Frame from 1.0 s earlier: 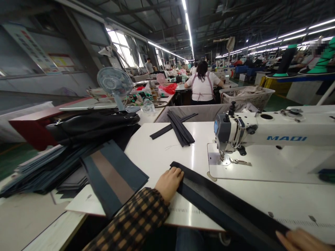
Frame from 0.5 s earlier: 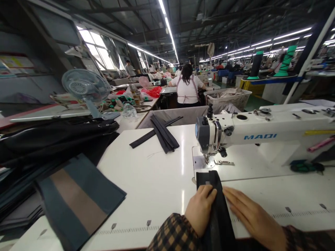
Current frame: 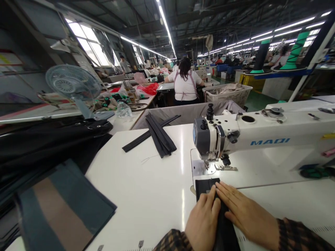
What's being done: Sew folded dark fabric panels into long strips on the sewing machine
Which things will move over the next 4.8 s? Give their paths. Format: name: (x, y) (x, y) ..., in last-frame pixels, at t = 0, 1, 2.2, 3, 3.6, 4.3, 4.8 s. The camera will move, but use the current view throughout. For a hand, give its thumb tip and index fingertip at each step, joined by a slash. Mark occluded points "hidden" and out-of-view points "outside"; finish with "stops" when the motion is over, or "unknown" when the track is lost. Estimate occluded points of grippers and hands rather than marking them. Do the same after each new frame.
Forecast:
long dark fabric strip: (222, 222) (219, 214) (228, 226) (229, 225) (223, 209) stops
left hand: (216, 212)/(222, 203) (210, 186)/(213, 185) (213, 215)/(212, 191) (215, 212)/(214, 188) (210, 192)/(208, 174) (211, 188)/(209, 172) (211, 186)/(210, 172)
right hand: (229, 212)/(216, 192) (226, 211)/(216, 192) (226, 212)/(215, 193) (227, 209)/(216, 189) (220, 190)/(211, 175) (221, 187)/(209, 174) (220, 187)/(210, 174)

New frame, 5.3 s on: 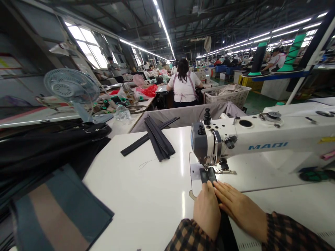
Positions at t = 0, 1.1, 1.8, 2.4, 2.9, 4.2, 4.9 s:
long dark fabric strip: (224, 222) outside outside (228, 237) (222, 231) (227, 225) (224, 220)
left hand: (211, 196)/(211, 182) outside (224, 230)/(218, 208) (221, 225)/(229, 215) (206, 223)/(215, 198) (210, 218)/(218, 192) (207, 195)/(212, 178)
right hand: (221, 203)/(211, 189) outside outside (234, 233)/(224, 206) (233, 232)/(220, 208) (230, 222)/(217, 200) (221, 205)/(212, 185)

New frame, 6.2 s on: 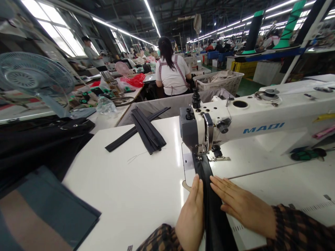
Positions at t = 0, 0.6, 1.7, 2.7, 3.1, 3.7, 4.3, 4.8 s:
long dark fabric strip: (213, 202) (214, 202) (215, 201) (213, 197) (210, 187) (208, 181) (206, 181) (205, 174)
left hand: (198, 200)/(203, 179) (199, 201)/(205, 179) (202, 189)/(205, 167) (202, 189)/(205, 170) (201, 188)/(205, 168) (202, 185)/(206, 169) (203, 182)/(207, 169) (202, 201)/(210, 188)
right hand: (223, 205)/(211, 187) (222, 201)/(208, 186) (214, 188)/(203, 172) (214, 191)/(203, 174) (214, 190)/(203, 173) (214, 185)/(203, 169) (216, 185)/(205, 170) (218, 198)/(212, 198)

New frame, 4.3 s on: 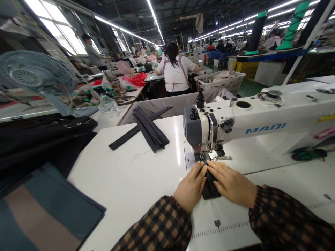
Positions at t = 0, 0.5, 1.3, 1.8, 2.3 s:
long dark fabric strip: (208, 178) (207, 172) (207, 171) (206, 169) (203, 162)
left hand: (205, 180)/(209, 168) (205, 198)/(212, 186) (210, 195)/(212, 195) (206, 186)/(209, 176) (200, 180)/(206, 176)
right hand: (218, 183)/(207, 168) (220, 195)/(214, 195) (220, 195)/(213, 196) (217, 192)/(210, 193) (210, 174)/(207, 176)

